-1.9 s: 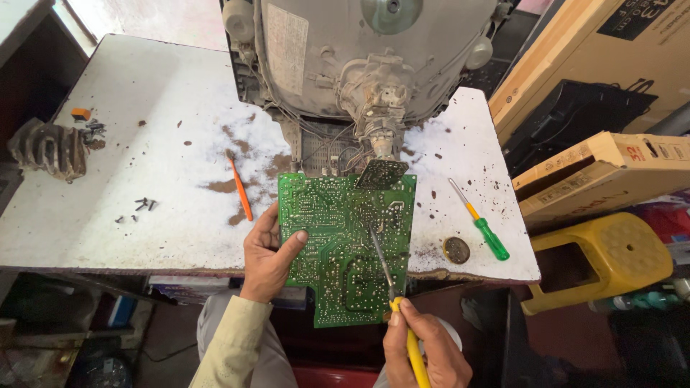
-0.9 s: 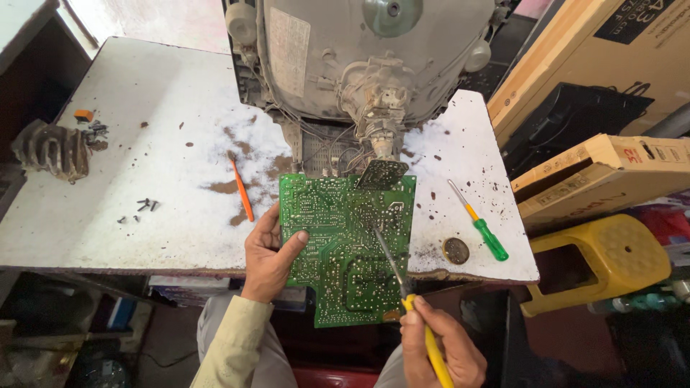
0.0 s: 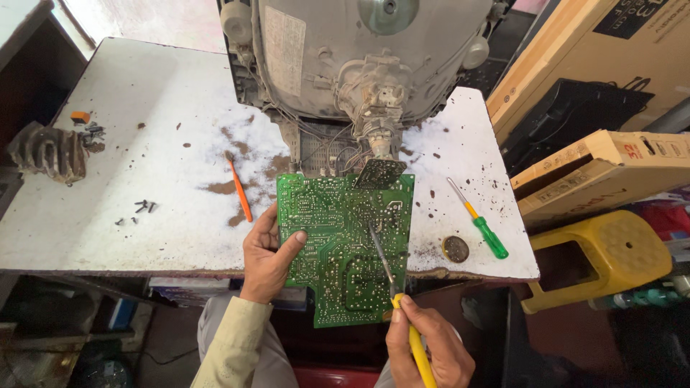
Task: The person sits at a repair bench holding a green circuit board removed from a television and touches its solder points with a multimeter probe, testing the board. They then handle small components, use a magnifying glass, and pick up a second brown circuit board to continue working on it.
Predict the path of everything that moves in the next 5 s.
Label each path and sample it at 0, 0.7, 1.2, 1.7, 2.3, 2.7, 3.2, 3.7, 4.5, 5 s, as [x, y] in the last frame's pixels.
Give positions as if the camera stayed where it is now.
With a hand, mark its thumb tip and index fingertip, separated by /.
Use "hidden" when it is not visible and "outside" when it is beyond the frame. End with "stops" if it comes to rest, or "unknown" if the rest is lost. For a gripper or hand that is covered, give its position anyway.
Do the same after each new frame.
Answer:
large green circuit board: [347, 246] [347, 246] [348, 242] [342, 266] [352, 277] [358, 270] [358, 268] [357, 271] [372, 259] [355, 283]
yellow-handled soldering iron: [402, 305] [404, 306] [472, 305] [438, 332] [401, 350] [425, 337] [418, 337] [421, 337] [457, 324] [421, 361]
left hand: [303, 234]/[290, 198] [302, 234]/[290, 198] [302, 232]/[291, 197] [297, 262]/[277, 228] [312, 264]/[294, 233] [321, 263]/[317, 243] [338, 247]/[348, 239] [332, 250]/[344, 243] [349, 257]/[348, 232] [371, 271]/[366, 248]
right hand: [398, 313]/[404, 298] [403, 314]/[408, 299] [488, 308]/[475, 304] [427, 363]/[422, 332] [355, 363]/[386, 361] [387, 346]/[413, 343] [375, 351]/[405, 346] [373, 356]/[407, 350] [421, 345]/[453, 339] [369, 381]/[408, 385]

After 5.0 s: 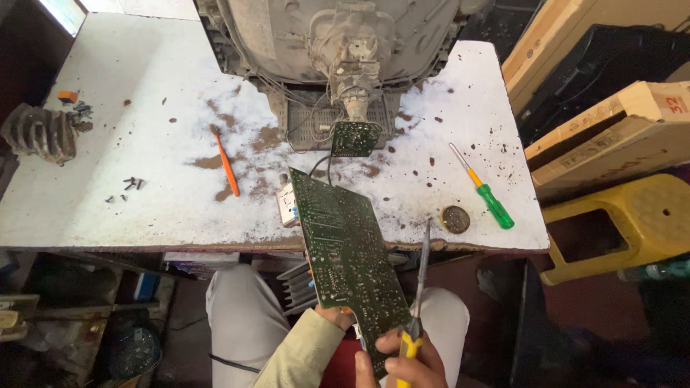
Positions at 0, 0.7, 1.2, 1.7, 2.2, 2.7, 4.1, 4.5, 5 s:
large green circuit board: [347, 257] [365, 243] [388, 208] [392, 213] [353, 222] [348, 214] [359, 177] stops
yellow-handled soldering iron: [412, 334] [445, 317] [466, 269] [466, 274] [383, 310] [326, 302] [64, 219] [47, 194] [47, 194]
small electronic chip: hidden hidden [225, 203] [207, 203] [210, 201] [271, 220] [39, 313] [48, 308] [116, 266]
left hand: [366, 244]/[362, 220] [347, 247]/[344, 233] [220, 202]/[219, 205] [189, 206]/[192, 191] [208, 208]/[208, 200] [263, 220]/[280, 216] [51, 318]/[45, 304] [56, 316]/[53, 305] [116, 277]/[115, 267]
right hand: [360, 352]/[397, 357] [401, 330]/[437, 335] [425, 279]/[451, 283] [414, 282]/[430, 285] [348, 306]/[366, 318] [311, 299]/[311, 317] [90, 239]/[59, 226] [149, 169]/[128, 148] [148, 269]/[142, 249]

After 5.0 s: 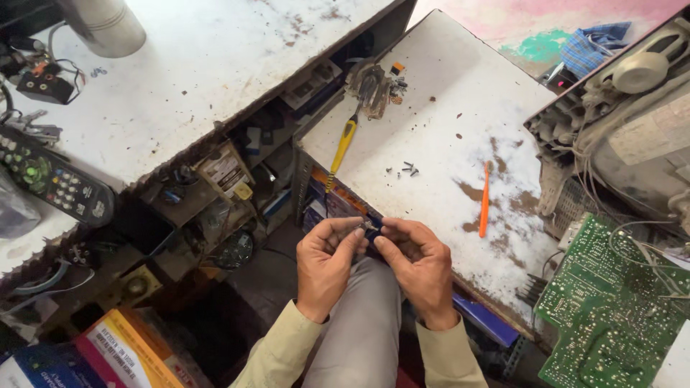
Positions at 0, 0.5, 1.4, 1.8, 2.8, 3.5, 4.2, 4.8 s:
orange toothbrush: [485, 202] [485, 202] [485, 202] [485, 188] [411, 234] [387, 228] [399, 239] [415, 234]
left hand: [358, 232]/[359, 223] [367, 234]/[368, 224] [367, 229]/[371, 220] [367, 223]/[376, 221] [372, 213]/[377, 216] [360, 211]/[366, 218] [367, 226]/[369, 218] [374, 232]/[376, 222]
right hand: [383, 243]/[386, 224] [393, 230]/[391, 225] [453, 189]/[460, 184] [484, 193]/[487, 199] [416, 236]/[412, 228] [404, 231]/[405, 222] [411, 239]/[411, 230] [432, 236]/[431, 228]

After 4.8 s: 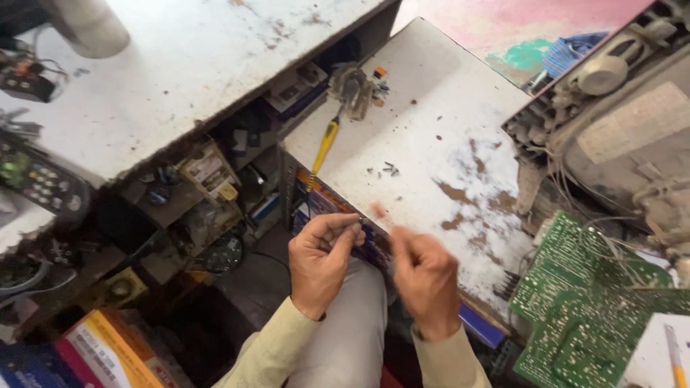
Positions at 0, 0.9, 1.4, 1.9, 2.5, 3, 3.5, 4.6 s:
orange toothbrush: [395, 232] [495, 279] [464, 226] [460, 217] stops
small electronic chip: [360, 220] [370, 230] [390, 222] [409, 213] [409, 213] [409, 213] [409, 213] [328, 292]
left hand: [354, 229]/[356, 220] [362, 236]/[367, 228] [405, 220]/[416, 200] [351, 278]/[373, 250] [288, 295]/[307, 304] [317, 275]/[334, 245] [281, 262]/[287, 313] [314, 277]/[326, 275]
right hand: [410, 233]/[411, 226] [484, 288]/[484, 275] [455, 244]/[472, 224] [371, 275]/[324, 232] [342, 276]/[330, 267] [347, 368]/[322, 277] [412, 218]/[421, 210] [418, 273]/[432, 260]

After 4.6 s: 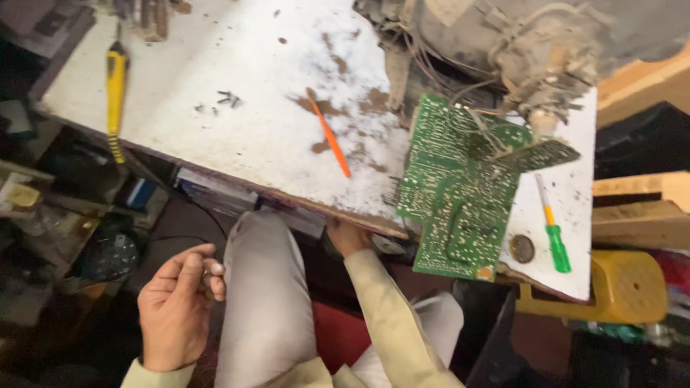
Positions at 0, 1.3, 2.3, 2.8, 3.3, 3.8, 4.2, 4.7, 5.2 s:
small electronic chip: [213, 267] hidden [309, 265] [328, 267] stops
black magnifying glass: hidden hidden [369, 297] [360, 316] stops
wooden tool drawer: [361, 235] [303, 224] stops
left hand: [192, 257]/[209, 248] [235, 275]/[248, 257] [314, 277]/[317, 249] [329, 278]/[334, 255] stops
right hand: [322, 203]/[333, 185] [278, 184]/[295, 156] [367, 345]/[376, 281] [340, 360]/[392, 302] [338, 364]/[394, 306] [339, 365]/[395, 308] [338, 367]/[395, 310] [338, 367]/[395, 310] [334, 366]/[389, 307]

